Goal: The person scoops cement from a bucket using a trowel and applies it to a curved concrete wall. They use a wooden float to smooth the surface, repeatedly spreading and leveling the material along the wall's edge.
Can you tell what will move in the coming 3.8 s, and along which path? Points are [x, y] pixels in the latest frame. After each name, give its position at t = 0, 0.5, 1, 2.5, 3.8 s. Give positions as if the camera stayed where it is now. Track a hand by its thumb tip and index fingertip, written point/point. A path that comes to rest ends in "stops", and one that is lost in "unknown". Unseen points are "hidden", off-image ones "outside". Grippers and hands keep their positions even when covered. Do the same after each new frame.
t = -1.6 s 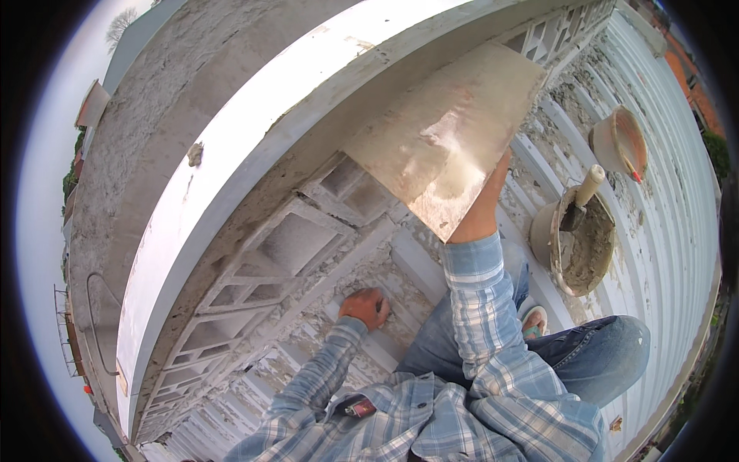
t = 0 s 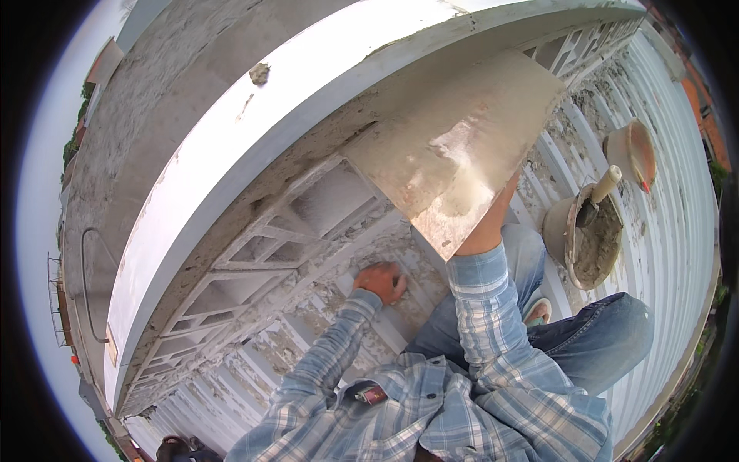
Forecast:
steel plastering float with wooden handle: [455, 144] [336, 229] [508, 178] [425, 91] [601, 210]
left hand: [402, 277]/[392, 274] [401, 273]/[394, 271] [395, 272]/[384, 272] [395, 272]/[385, 268] [602, 323]/[585, 235]
right hand: [490, 141]/[472, 116] [327, 249]/[333, 205] [536, 166]/[540, 151] [418, 114]/[469, 86] [623, 215]/[617, 196]

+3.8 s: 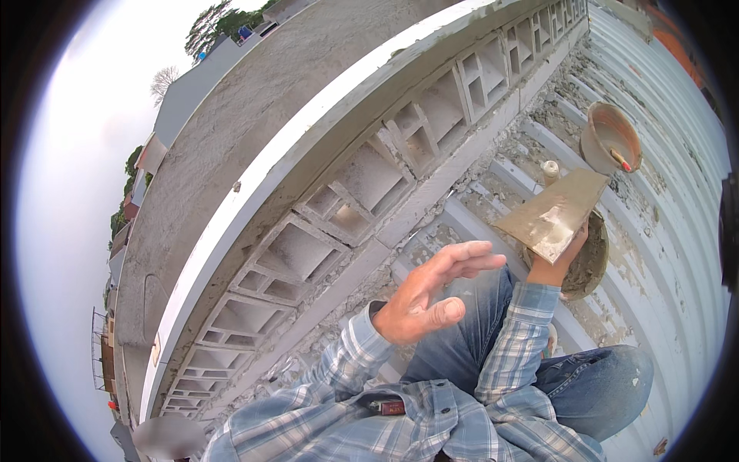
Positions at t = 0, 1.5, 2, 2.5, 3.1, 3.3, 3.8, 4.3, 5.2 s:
steel plastering float with wooden handle: [554, 214] [556, 186] [448, 236] outside [675, 219] [643, 225] [669, 383] [646, 447] hidden
bucket of cement: [581, 260] [581, 260] [581, 260] [581, 260] [581, 260] [581, 260] [581, 260] [581, 260] [554, 255]
left hand: [463, 310]/[480, 241] [391, 351]/[384, 338] [413, 350]/[407, 336] [400, 357]/[395, 343] [395, 351]/[388, 347] [395, 354]/[388, 352] [394, 361]/[389, 357] [389, 351]/[390, 345] [584, 268]/[574, 264]
right hand: [579, 208]/[568, 192] [547, 168]/[556, 151] [313, 115]/[287, 91] outside [670, 194]/[664, 190] [639, 225]/[636, 222] [669, 375]/[669, 375] unknown

